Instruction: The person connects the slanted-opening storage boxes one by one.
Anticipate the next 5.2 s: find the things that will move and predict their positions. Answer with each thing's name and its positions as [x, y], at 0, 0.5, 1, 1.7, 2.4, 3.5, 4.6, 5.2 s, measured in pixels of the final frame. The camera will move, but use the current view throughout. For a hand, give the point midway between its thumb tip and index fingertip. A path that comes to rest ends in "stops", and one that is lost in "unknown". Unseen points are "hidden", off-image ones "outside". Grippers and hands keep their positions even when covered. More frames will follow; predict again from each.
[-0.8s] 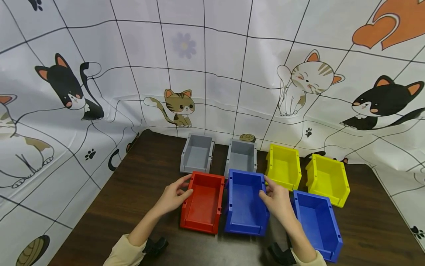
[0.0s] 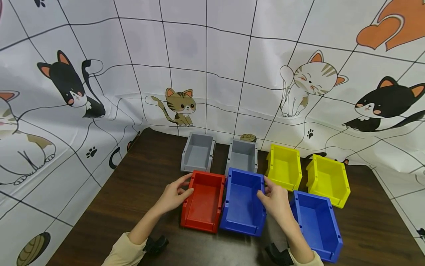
blue storage box: [244, 202] [243, 203] [241, 203] hidden hidden [239, 209] stops
right hand: [258, 183] [257, 182] [229, 184] unknown

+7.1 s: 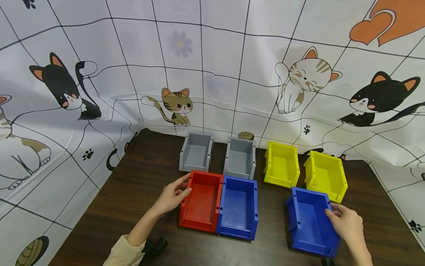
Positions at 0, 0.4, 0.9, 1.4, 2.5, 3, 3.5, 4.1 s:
blue storage box: [313, 222] [307, 219] [293, 213] [286, 208] [281, 209] stops
right hand: [326, 206] [320, 205] [306, 197] [298, 193] [291, 184] [256, 189] stops

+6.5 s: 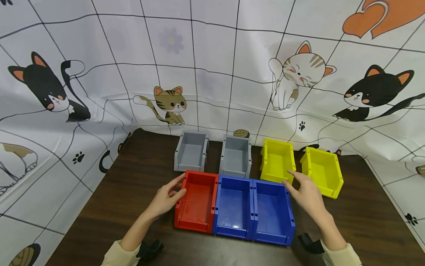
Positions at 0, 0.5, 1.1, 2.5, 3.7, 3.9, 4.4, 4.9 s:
yellow storage box: [322, 171] [322, 171] [320, 172] [325, 174] [324, 195] [320, 200] [321, 204] [319, 204]
right hand: [282, 176] [312, 167] [332, 163] [340, 166] [340, 181] [335, 184] [335, 190] [333, 189]

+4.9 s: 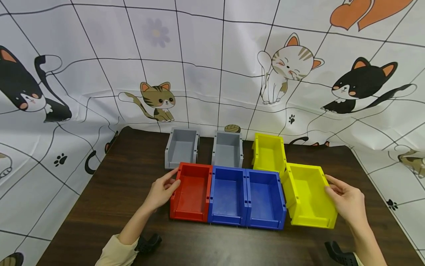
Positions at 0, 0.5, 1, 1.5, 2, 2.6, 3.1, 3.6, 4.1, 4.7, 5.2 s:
yellow storage box: [309, 195] [308, 195] [307, 196] [308, 195] [307, 198] [306, 197] [303, 201] [303, 201] [304, 200] [301, 202] [296, 202]
right hand: [322, 180] [322, 183] [320, 182] [320, 179] [320, 183] [283, 179] [279, 182] [277, 185] [280, 178] [276, 182] [285, 160]

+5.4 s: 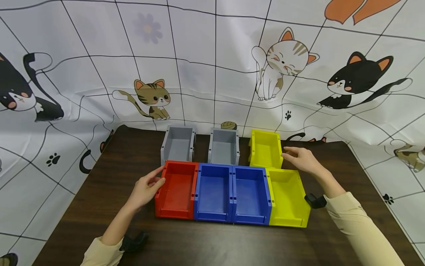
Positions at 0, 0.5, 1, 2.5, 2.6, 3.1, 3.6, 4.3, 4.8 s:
red storage box: [177, 189] [161, 188] [150, 188] [145, 186] stops
blue storage box: [214, 192] [198, 191] [188, 189] [181, 188] stops
blue storage box: [251, 195] [235, 193] [223, 191] [217, 191] stops
yellow storage box: [288, 197] [271, 194] [260, 193] [254, 192] stops
yellow storage box: [266, 150] [266, 149] [266, 151] [301, 182] [299, 185] [295, 187] [295, 188] stops
left hand: [162, 173] [147, 172] [135, 171] [130, 169] stops
right hand: [280, 151] [276, 145] [276, 145] [313, 170] [312, 173] [308, 177] [307, 168] [270, 171] [268, 173]

